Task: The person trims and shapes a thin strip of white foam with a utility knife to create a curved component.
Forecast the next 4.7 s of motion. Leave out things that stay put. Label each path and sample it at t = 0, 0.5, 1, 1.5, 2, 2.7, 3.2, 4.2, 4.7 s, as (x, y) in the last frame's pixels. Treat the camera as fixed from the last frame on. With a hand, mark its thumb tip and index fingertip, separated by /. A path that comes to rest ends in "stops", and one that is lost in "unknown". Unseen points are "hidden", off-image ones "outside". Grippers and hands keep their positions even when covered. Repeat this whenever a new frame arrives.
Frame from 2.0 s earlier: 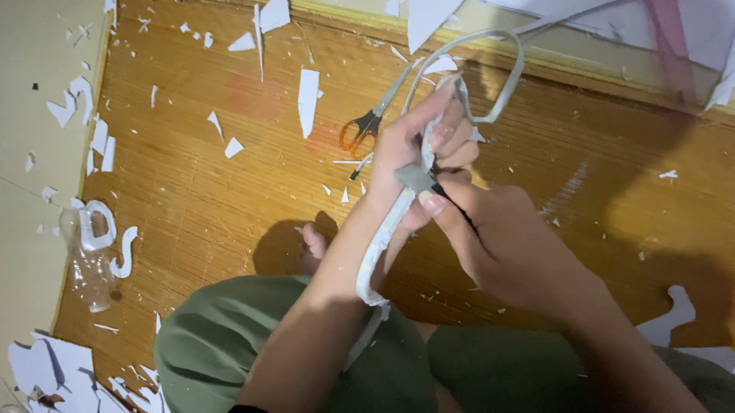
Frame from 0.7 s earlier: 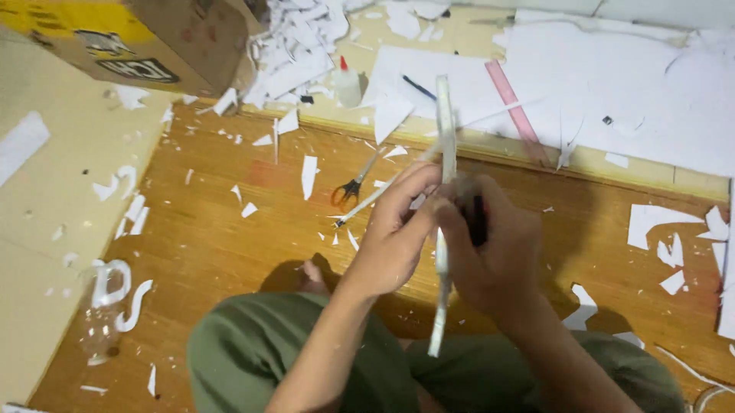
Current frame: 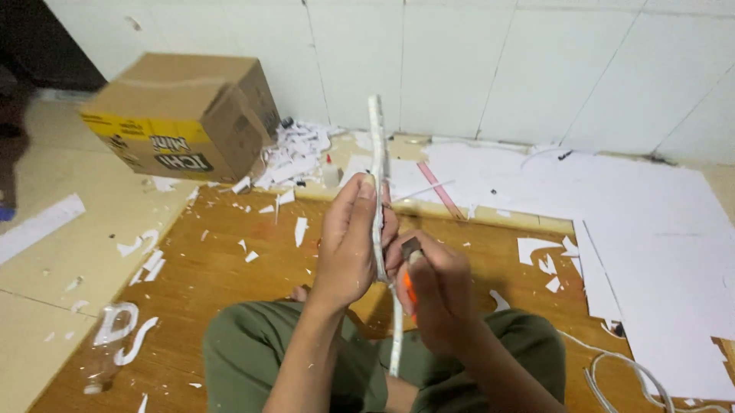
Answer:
long white flexible strip with foam bits: (378, 155) (398, 226) (466, 325) outside outside outside outside (468, 303) (422, 219)
orange and black utility knife: (411, 273) (479, 311) outside outside outside (442, 412) outside (461, 383) (411, 302)
left hand: (370, 191)/(388, 204) (353, 248)/(376, 308) (409, 352)/(499, 362) outside outside outside (433, 412)/outside (429, 284)/(464, 364) (389, 224)/(410, 267)
right hand: (415, 256)/(391, 273) (458, 304)/(449, 307) outside outside/(420, 412) outside outside outside (443, 383)/outside (421, 271)/(424, 349)

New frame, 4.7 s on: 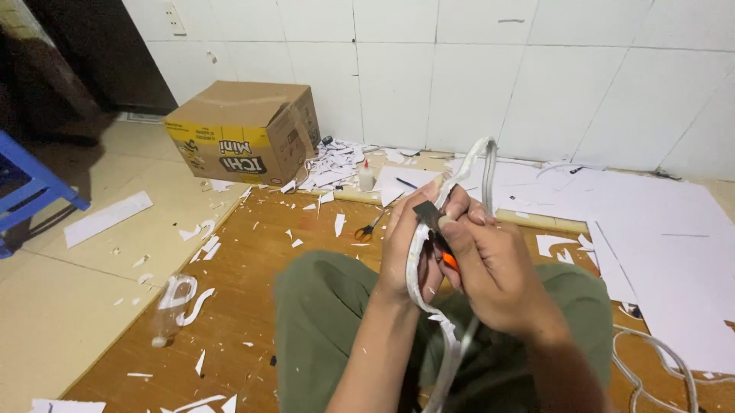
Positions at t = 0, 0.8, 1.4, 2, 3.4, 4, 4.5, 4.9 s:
long white flexible strip with foam bits: (454, 181) (445, 150) (441, 175) (441, 175) (478, 158) (455, 193) (440, 206) (435, 187)
orange and black utility knife: (446, 244) (435, 207) (428, 224) (441, 233) (483, 230) (480, 273) (464, 277) (455, 256)
left hand: (431, 187)/(446, 215) (433, 151)/(450, 168) (425, 170)/(442, 190) (427, 170)/(443, 186) (451, 174)/(475, 201) (429, 194)/(460, 237) (424, 206)/(440, 231) (421, 182)/(431, 206)
right hand: (453, 218)/(455, 284) (443, 187)/(430, 229) (428, 199)/(433, 253) (438, 209)/(448, 260) (475, 229)/(470, 272) (455, 272)/(439, 288) (446, 282)/(450, 298) (439, 263)/(444, 272)

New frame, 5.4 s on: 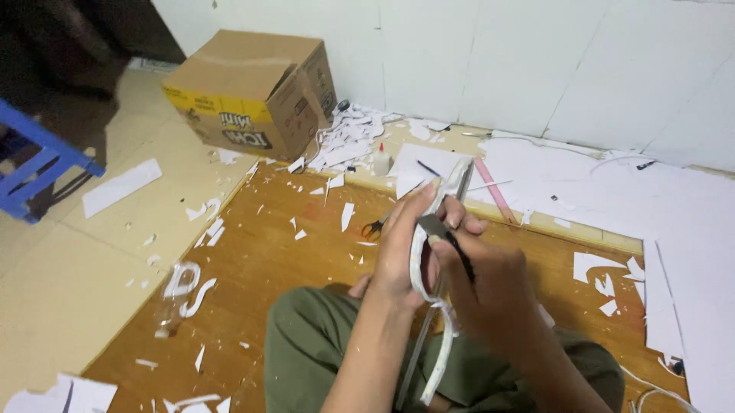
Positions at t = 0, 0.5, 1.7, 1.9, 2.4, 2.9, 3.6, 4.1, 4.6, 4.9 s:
long white flexible strip with foam bits: (446, 187) (420, 190) (395, 195) (397, 195) (415, 195) (434, 182) (515, 260) (466, 240) (439, 165) (401, 151)
orange and black utility knife: (456, 249) (425, 234) (428, 245) (427, 254) (429, 255) (455, 277) (533, 386) (494, 342) (473, 259) (449, 275)
left hand: (424, 189)/(447, 210) (404, 191)/(417, 191) (377, 192)/(400, 204) (382, 196)/(397, 205) (394, 193)/(404, 215) (396, 178)/(407, 225) (473, 238)/(484, 311) (440, 223)/(455, 267) (417, 152)/(432, 191) (386, 149)/(414, 157)
right hand: (445, 251)/(444, 269) (415, 234)/(409, 266) (414, 257)/(424, 281) (410, 261)/(417, 277) (418, 262)/(422, 284) (431, 284)/(437, 316) (497, 399)/(482, 392) (464, 344)/(459, 340) (447, 267)/(442, 257) (402, 310)/(433, 287)

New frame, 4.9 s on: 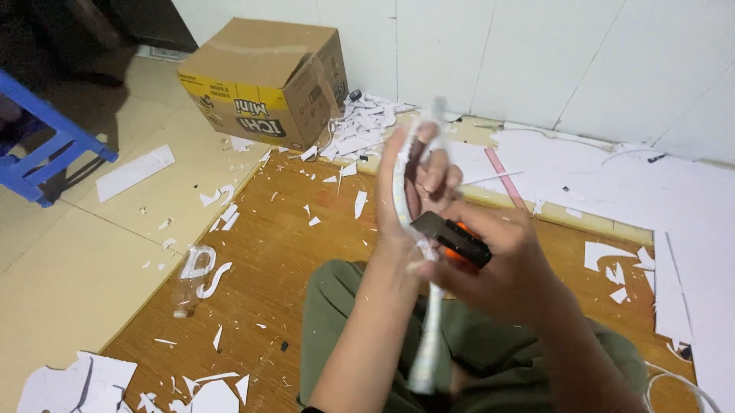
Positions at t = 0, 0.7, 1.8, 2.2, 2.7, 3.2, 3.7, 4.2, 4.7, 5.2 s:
long white flexible strip with foam bits: (411, 132) (427, 180) (445, 167) (423, 156) (447, 168) (483, 198) (433, 224) (416, 186) (436, 170) (444, 162)
orange and black utility knife: (457, 241) (469, 223) (469, 237) (483, 221) (493, 235) (514, 271) (464, 305) (463, 256) (464, 230) (450, 226)
left hand: (398, 130)/(423, 137) (418, 154)/(445, 159) (429, 136)/(468, 175) (415, 149)/(415, 184) (436, 150)/(443, 194) (463, 186)/(465, 241) (423, 210)/(438, 259) (406, 179)/(415, 183) (427, 159)/(433, 189) (433, 153)/(440, 183)
right hand: (414, 273)/(442, 253) (436, 230)/(442, 222) (435, 254)/(445, 251) (473, 235)/(471, 268) (481, 237)/(487, 251) (504, 265)/(501, 264) (463, 297)/(476, 345) (456, 250)/(466, 277) (453, 226)/(448, 221) (446, 226)/(444, 224)

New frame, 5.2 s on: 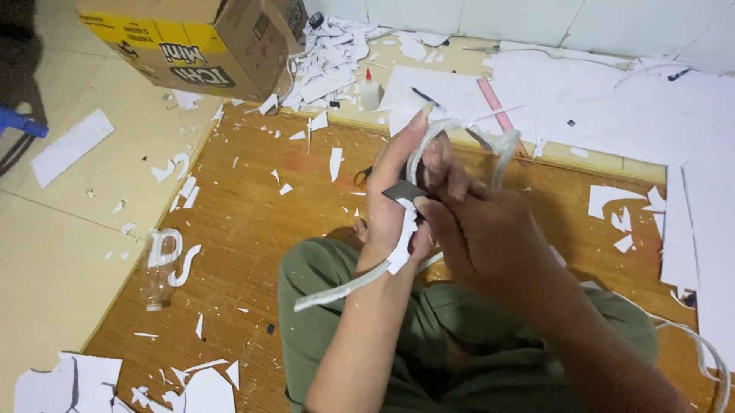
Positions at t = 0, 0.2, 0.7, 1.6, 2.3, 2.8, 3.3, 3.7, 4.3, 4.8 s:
long white flexible strip with foam bits: (430, 133) (429, 136) (429, 140) (449, 217) (433, 170) (455, 102) (454, 110) (452, 118) (452, 126) (455, 118)
orange and black utility knife: (439, 210) (430, 212) (412, 244) (461, 323) (440, 252) (453, 166) (448, 162) (463, 161) (465, 177) (454, 168)
left hand: (415, 121)/(425, 162) (411, 128)/(410, 171) (416, 122)/(404, 171) (429, 191)/(426, 246) (420, 157)/(433, 174) (447, 94)/(441, 117) (447, 106)/(448, 116) (436, 116)/(452, 137) (446, 133)/(459, 146) (443, 125)/(456, 140)
right hand: (434, 211)/(432, 206) (425, 216)/(435, 231) (406, 247)/(416, 238) (473, 318)/(468, 340) (446, 254)/(444, 269) (457, 157)/(456, 189) (450, 159)/(449, 177) (456, 152)/(443, 177) (444, 177)/(450, 189) (458, 161)/(452, 180)

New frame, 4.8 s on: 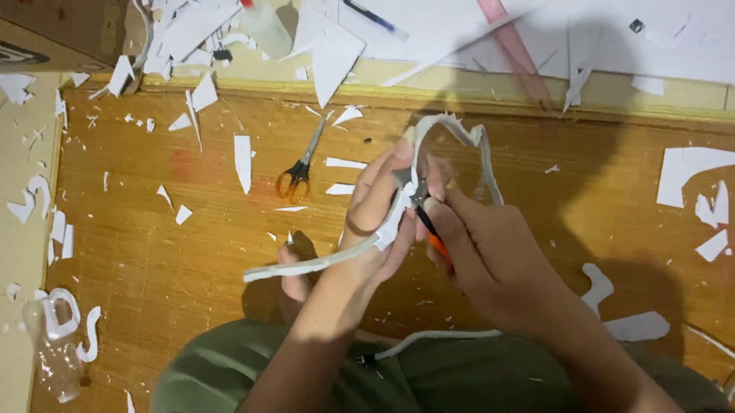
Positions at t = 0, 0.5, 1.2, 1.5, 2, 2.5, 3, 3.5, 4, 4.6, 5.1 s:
long white flexible strip with foam bits: (423, 126) (427, 138) (431, 146) (430, 147) (417, 132) (424, 134) (418, 126) (443, 177) (410, 325) hidden (576, 279)
orange and black utility knife: (432, 224) (443, 239) (451, 236) (445, 231) (430, 232) (427, 219) (421, 208) (446, 244) outside outside outside
left hand: (397, 149)/(428, 180) (408, 165)/(435, 187) (422, 165)/(437, 199) (420, 157)/(435, 196) (401, 144)/(433, 180) (409, 148)/(442, 170) (402, 131)/(414, 167) (423, 178)/(427, 219) (428, 409)/(392, 308) unknown
right hand: (438, 214)/(430, 245) (449, 220)/(454, 269) (448, 216)/(456, 252) (446, 201)/(449, 250) (436, 208)/(440, 248) (435, 188)/(433, 242) (416, 195)/(437, 241) (418, 244)/(451, 265) outside unknown

